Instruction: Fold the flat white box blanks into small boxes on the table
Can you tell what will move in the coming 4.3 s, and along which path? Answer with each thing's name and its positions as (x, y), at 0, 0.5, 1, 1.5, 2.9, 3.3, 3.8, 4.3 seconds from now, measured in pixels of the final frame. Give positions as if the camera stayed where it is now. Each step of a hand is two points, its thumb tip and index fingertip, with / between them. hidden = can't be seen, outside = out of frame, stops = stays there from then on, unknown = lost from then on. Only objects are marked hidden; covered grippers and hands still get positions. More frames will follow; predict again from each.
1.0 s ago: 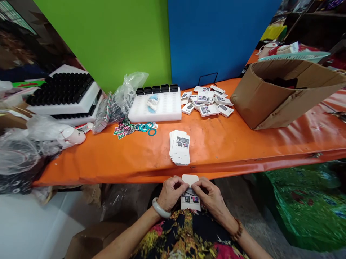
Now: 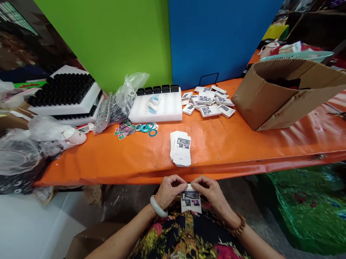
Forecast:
small white printed box: (191, 199) (191, 202) (194, 198) (212, 105) (215, 108) stops
small white printed box: (182, 150) (182, 150) (182, 150) (182, 150) (192, 166) (190, 171) (191, 174) (195, 191)
left hand: (188, 184)/(186, 187) (191, 190)/(187, 191) (192, 186)/(190, 187) (181, 161)/(178, 152) (190, 165)/(186, 152) (189, 169)/(188, 160) (186, 168)/(184, 166) (189, 187)/(190, 179)
right hand: (191, 183)/(194, 188) (191, 185)/(195, 190) (196, 190)/(196, 191) (194, 130)/(197, 125) (193, 156)/(198, 155) (189, 159)/(193, 161) (194, 177)/(194, 173) (198, 188)/(196, 180)

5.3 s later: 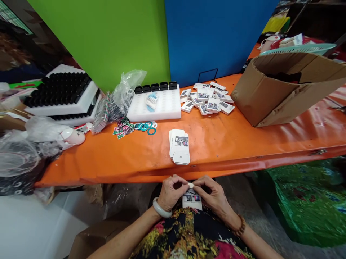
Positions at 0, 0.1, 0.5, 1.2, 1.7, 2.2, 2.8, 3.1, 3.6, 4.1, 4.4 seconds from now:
small white printed box: (192, 196) (192, 196) (192, 195) (190, 192) (213, 104) (225, 100) stops
small white printed box: (181, 147) (181, 147) (181, 147) (181, 147) (181, 147) (179, 147) (184, 158) (190, 169) (191, 171) (190, 176) (193, 188)
left hand: (189, 185)/(188, 185) (189, 181)/(188, 181) (190, 184)/(187, 186) (188, 186)/(185, 178) (178, 161)/(179, 156) (180, 161)/(180, 153) (177, 155)/(181, 146) (192, 166)/(186, 151) (188, 164)/(190, 162) (187, 169)/(183, 159) (191, 185)/(188, 174)
right hand: (195, 186)/(194, 187) (194, 183)/(195, 185) (194, 182)/(194, 187) (192, 189)/(189, 179) (216, 117)/(220, 111) (179, 142)/(179, 135) (187, 151)/(189, 149) (189, 158)/(196, 156) (194, 160)/(194, 155) (196, 177)/(197, 171) (197, 186)/(198, 175)

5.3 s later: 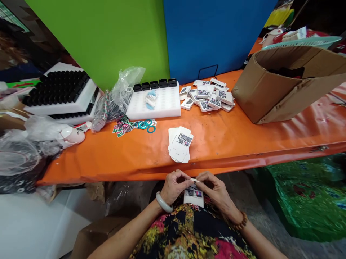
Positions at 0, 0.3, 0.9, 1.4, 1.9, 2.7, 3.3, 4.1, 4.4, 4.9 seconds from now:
small white printed box: (194, 193) (195, 194) (194, 195) (207, 128) (204, 112) stops
small white printed box: (181, 145) (181, 145) (181, 145) (181, 145) (179, 144) (181, 149) (189, 165) (193, 185) (191, 192) (192, 191)
left hand: (192, 180)/(190, 181) (193, 181)/(191, 179) (195, 186)/(192, 185) (178, 157)/(178, 151) (180, 158)/(178, 148) (176, 149)/(182, 141) (189, 161)/(192, 159) (191, 180)/(189, 167) (190, 184)/(188, 186) (192, 179)/(190, 176)
right hand: (197, 182)/(199, 186) (197, 182)/(198, 181) (196, 183)/(196, 188) (219, 125)/(221, 122) (182, 138)/(184, 136) (187, 146)/(191, 146) (190, 155)/(191, 151) (199, 181)/(200, 167) (195, 190)/(194, 187) (194, 178)/(195, 178)

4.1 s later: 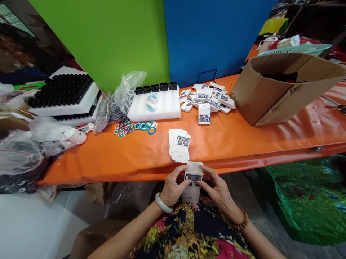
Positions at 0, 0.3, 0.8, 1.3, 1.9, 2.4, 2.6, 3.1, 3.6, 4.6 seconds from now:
small white printed box: (192, 183) (191, 191) (192, 189) (191, 191) (191, 194) (212, 110) (212, 98) stops
small white printed box: (181, 146) (181, 146) (181, 146) (181, 146) (181, 146) (181, 146) (181, 146) (180, 146) (185, 152) (189, 163)
left hand: (190, 180)/(189, 166) (189, 184)/(188, 186) (191, 178)/(189, 176) (188, 179)/(187, 179) (191, 185)/(189, 186) (177, 153)/(177, 145) (179, 156)/(178, 145) (180, 157)/(178, 145) (179, 149)/(180, 140) (185, 157)/(186, 156)
right hand: (199, 181)/(200, 167) (195, 189)/(193, 186) (193, 177)/(194, 178) (193, 181)/(192, 179) (193, 184)/(192, 186) (223, 113)/(227, 114) (192, 125)/(195, 121) (181, 139)/(181, 134) (186, 145)/(188, 144) (193, 158)/(202, 147)

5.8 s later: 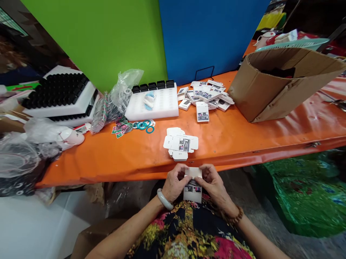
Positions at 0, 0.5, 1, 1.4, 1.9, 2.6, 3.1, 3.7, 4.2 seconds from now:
small white printed box: (193, 186) (191, 190) (191, 191) (193, 187) (207, 96) (215, 122) stops
small white printed box: (181, 144) (181, 144) (181, 144) (181, 144) (181, 144) (185, 156) (186, 162) (186, 170) (184, 169)
left hand: (190, 176)/(191, 171) (190, 179)/(189, 180) (190, 178)/(189, 180) (190, 174)/(191, 174) (172, 146)/(171, 136) (178, 151)/(180, 155) (179, 160)/(183, 162) (188, 173)/(184, 158) (183, 163)/(182, 164)
right hand: (196, 176)/(198, 171) (195, 180)/(192, 181) (194, 176)/(195, 180) (196, 177)/(197, 178) (199, 130)/(205, 125) (197, 148)/(197, 141) (188, 164)/(192, 162) (188, 165)/(192, 167) (191, 164)/(196, 153)

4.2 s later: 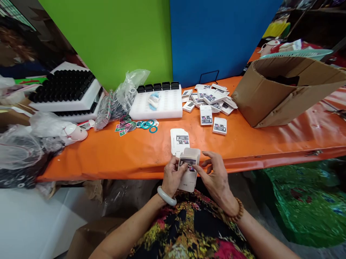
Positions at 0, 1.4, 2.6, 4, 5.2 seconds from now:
small white printed box: (188, 170) (199, 187) (197, 195) (219, 99) (219, 99)
small white printed box: (181, 142) (181, 142) (181, 142) (181, 141) (197, 159)
left hand: (188, 163)/(186, 164) (197, 179)/(196, 169) (198, 183)/(193, 184) (179, 149)/(176, 136) (193, 160)/(192, 154)
right hand: (195, 165)/(201, 154) (201, 179)/(202, 172) (198, 184)/(197, 185) (185, 135)/(185, 134) (200, 157)/(206, 146)

